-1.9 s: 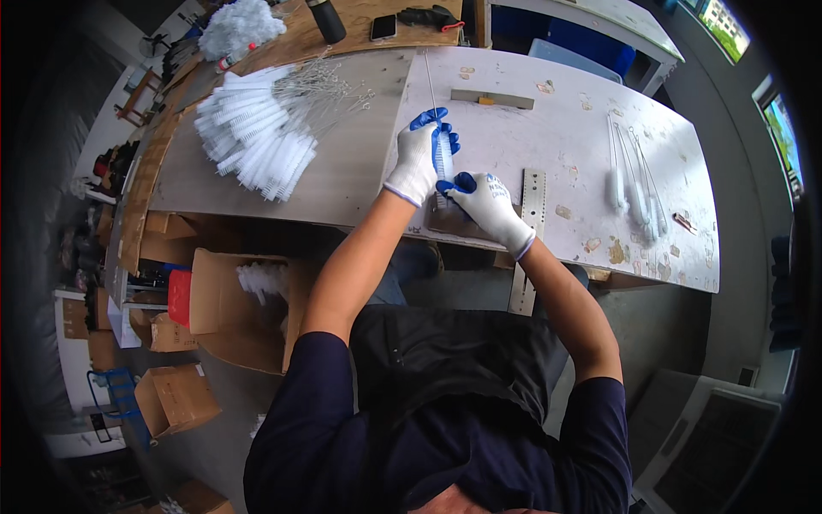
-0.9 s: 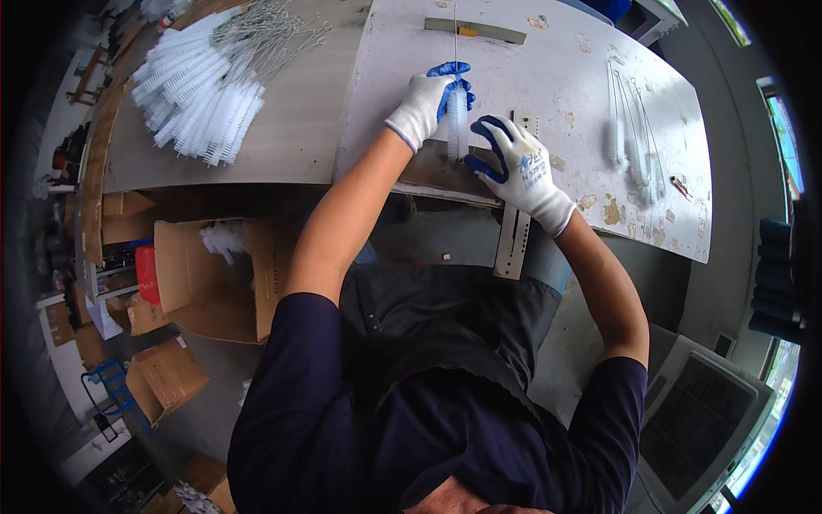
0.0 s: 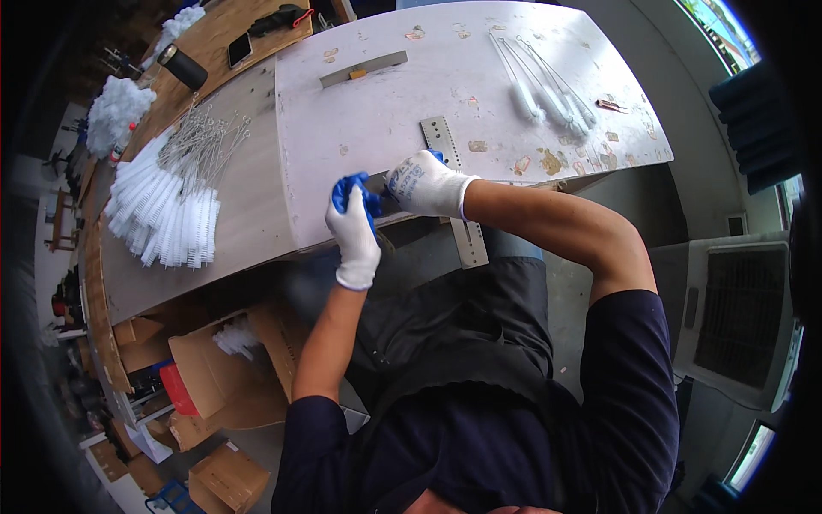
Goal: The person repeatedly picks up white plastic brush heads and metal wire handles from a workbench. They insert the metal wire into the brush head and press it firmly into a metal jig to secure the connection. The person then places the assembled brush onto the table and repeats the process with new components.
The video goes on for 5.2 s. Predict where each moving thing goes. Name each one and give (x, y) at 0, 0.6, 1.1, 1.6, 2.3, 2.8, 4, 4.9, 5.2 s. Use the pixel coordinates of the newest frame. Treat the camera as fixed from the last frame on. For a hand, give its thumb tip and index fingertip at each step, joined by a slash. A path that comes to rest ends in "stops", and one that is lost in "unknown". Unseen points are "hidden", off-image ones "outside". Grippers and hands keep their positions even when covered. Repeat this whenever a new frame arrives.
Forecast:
white bristle brush with wire handle: (383, 200) (404, 231) (381, 215) (348, 202) (372, 161) (379, 144) (528, 94) stops
white bristle brush with wire handle: hidden hidden hidden hidden hidden hidden (314, 179) (384, 153) (383, 155)
white bristle brush with wire handle: hidden hidden hidden hidden hidden hidden (324, 264) (392, 291) (392, 291)
left hand: (358, 184)/(362, 178) (396, 222)/(410, 237) (367, 232)/(375, 245) (316, 204)/(321, 190) (358, 131)/(367, 131) (212, 196)/(193, 186) (299, 136)/(308, 131) (362, 121)/(371, 117) (370, 119)/(373, 111)
right hand: (406, 196)/(410, 192) (386, 192)/(404, 190) (409, 201)/(408, 184) (390, 203)/(400, 187) (388, 196)/(396, 180) (403, 182)/(408, 165) (353, 188)/(368, 179) (375, 142)/(378, 146) (377, 141)/(384, 143)

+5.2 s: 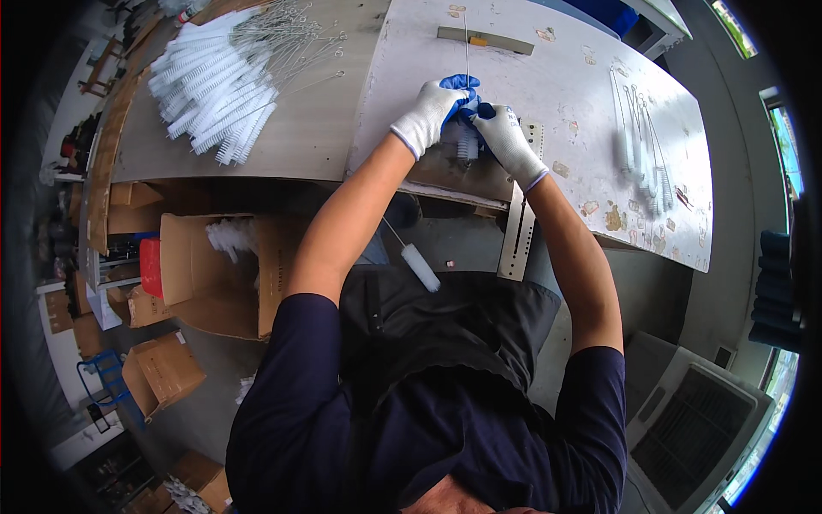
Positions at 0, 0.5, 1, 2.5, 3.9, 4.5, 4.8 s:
white bristle brush with wire handle: (467, 131) (467, 127) (521, 138) (436, 186) (444, 142) (447, 139) (448, 123)
white bristle brush with wire handle: (417, 263) (417, 263) (417, 263) (417, 263) (419, 268) (435, 267) (441, 271)
left hand: (473, 92)/(478, 85) (477, 96)/(484, 89) (486, 91)/(493, 87) (416, 204)/(416, 195) (424, 265)/(436, 253) (408, 260)/(433, 251) (412, 263)/(438, 253)
right hand: (469, 115)/(472, 120) (481, 173)/(468, 136) (471, 174)/(479, 167) (472, 189)/(486, 173) (454, 176)/(471, 165) (451, 167)/(475, 163) (455, 159)/(472, 154)

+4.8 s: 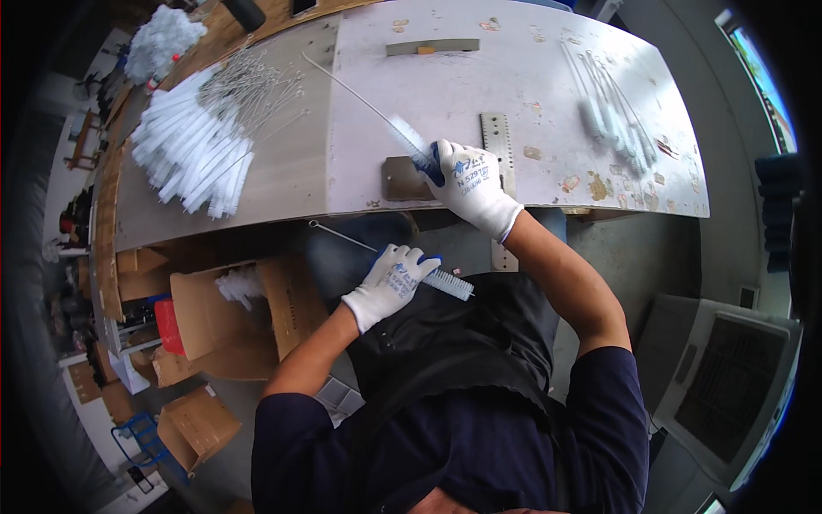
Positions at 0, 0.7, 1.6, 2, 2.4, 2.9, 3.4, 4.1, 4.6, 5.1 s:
white bristle brush with wire handle: (408, 136) (599, 119) hidden hidden hidden hidden hidden hidden hidden hidden
white bristle brush with wire handle: (439, 279) (435, 207) (424, 125) (428, 131) (431, 138) (454, 120) (431, 201) (432, 202) (414, 198) (397, 172)
left hand: (411, 277)/(434, 262) (407, 193)/(429, 180) (409, 99)/(420, 92) (426, 105)/(435, 99) (433, 110)/(433, 108) (456, 117)/(452, 114) (403, 191)/(407, 181) (422, 212)/(423, 226) (394, 214)/(390, 206) (359, 157)/(372, 145)
right hand: (427, 168)/(442, 160) (511, 167)/(513, 162) (435, 140)/(427, 141) (433, 137)/(434, 137) (456, 161)/(446, 134) (447, 173)/(443, 164) (450, 183)/(451, 181) (439, 187)/(456, 191) (446, 199)/(458, 179) (439, 185)/(453, 176)

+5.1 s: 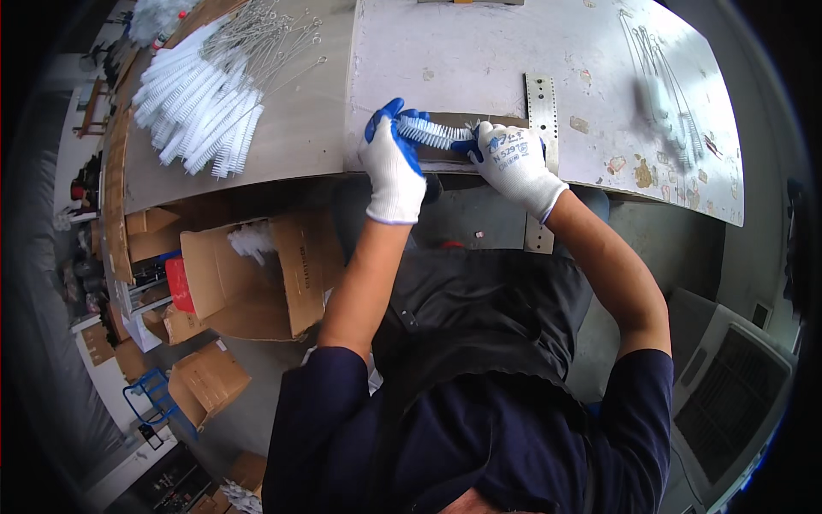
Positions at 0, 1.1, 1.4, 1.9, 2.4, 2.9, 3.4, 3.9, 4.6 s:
white bristle brush with wire handle: (426, 132) (458, 98) (592, 87) (660, 101) hidden hidden hidden hidden hidden
white bristle brush with wire handle: hidden hidden (259, 132) (405, 132) (457, 77) (466, 84) (472, 77) (521, 100) (540, 193)
left hand: (384, 113)/(399, 101) (261, 123)/(261, 105) (293, 104)/(294, 77) (405, 63)/(417, 49) (452, 35)/(462, 31) (467, 51)/(472, 47) (472, 52)/(485, 47) (487, 51)/(492, 47) (526, 170)/(532, 175)
right hand: (473, 151)/(489, 142) (481, 150)/(490, 127) (592, 133)/(596, 121) (637, 118)/(644, 126) (459, 101)/(475, 107) (461, 109)/(483, 112) (493, 146)/(465, 121) (491, 147)/(494, 134) (503, 128)/(516, 128)

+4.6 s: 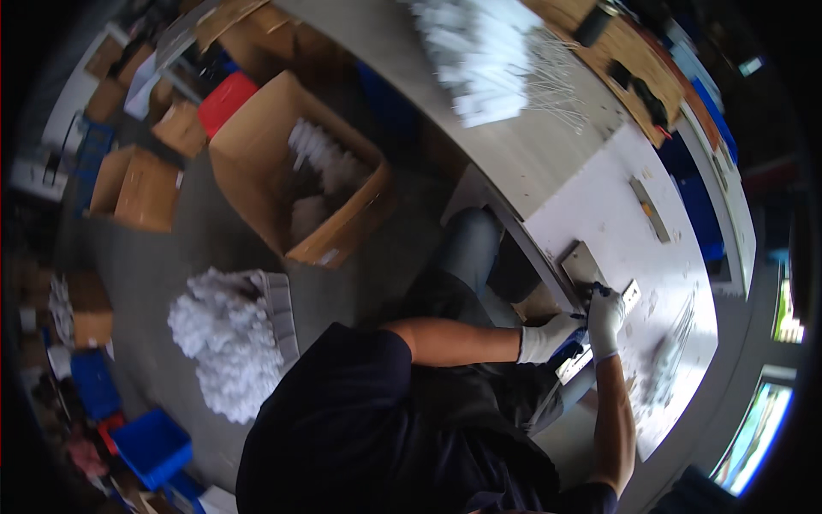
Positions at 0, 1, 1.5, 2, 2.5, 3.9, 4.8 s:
white bristle brush with wire handle: (581, 339) (581, 250) (600, 263) (603, 259) (676, 343) hidden hidden
left hand: (590, 321)/(591, 327) (570, 225)/(567, 214) (633, 246)/(630, 247) (520, 102)/(525, 87) (501, 92)/(509, 83) (622, 219)/(624, 220) (619, 229)/(626, 233)
right hand: (596, 287)/(598, 292) (585, 282)/(590, 285) (581, 289)/(590, 289) (585, 286)/(600, 282) (657, 364)/(662, 372) (597, 252)/(597, 262) (588, 295)/(603, 263)

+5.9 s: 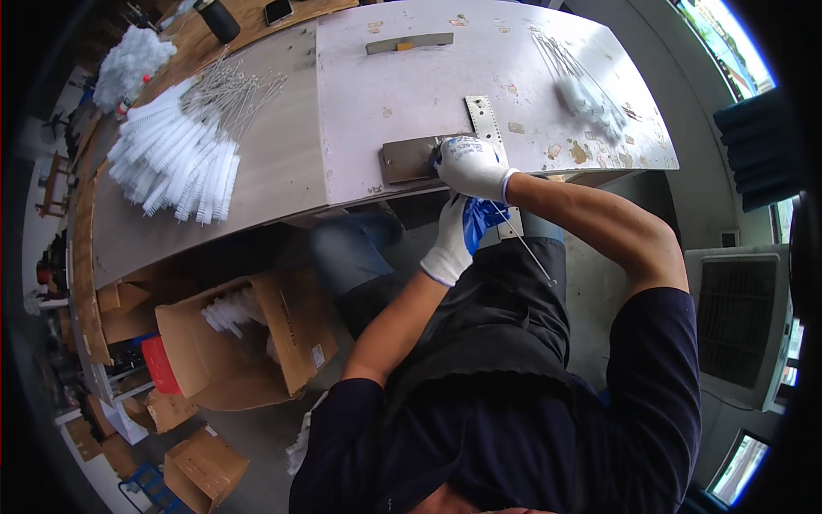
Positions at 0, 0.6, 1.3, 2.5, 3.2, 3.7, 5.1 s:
white bristle brush with wire handle: (473, 195) (422, 184) (387, 161) (401, 134) (543, 79) (575, 88) hidden
white bristle brush with wire handle: hidden hidden hidden hidden (206, 151) (353, 130) (416, 113)
left hand: (469, 186)/(484, 188) (406, 206)/(414, 216) (350, 158)/(356, 147) (225, 158)/(214, 147) (239, 112)/(242, 92) (336, 79)/(343, 66) (414, 92)/(421, 86)
right hand: (439, 158)/(447, 163) (452, 166)/(449, 147) (428, 170)/(438, 156) (426, 164)/(430, 149) (543, 114)/(555, 106) (535, 104)/(541, 99) (439, 161)/(419, 137)

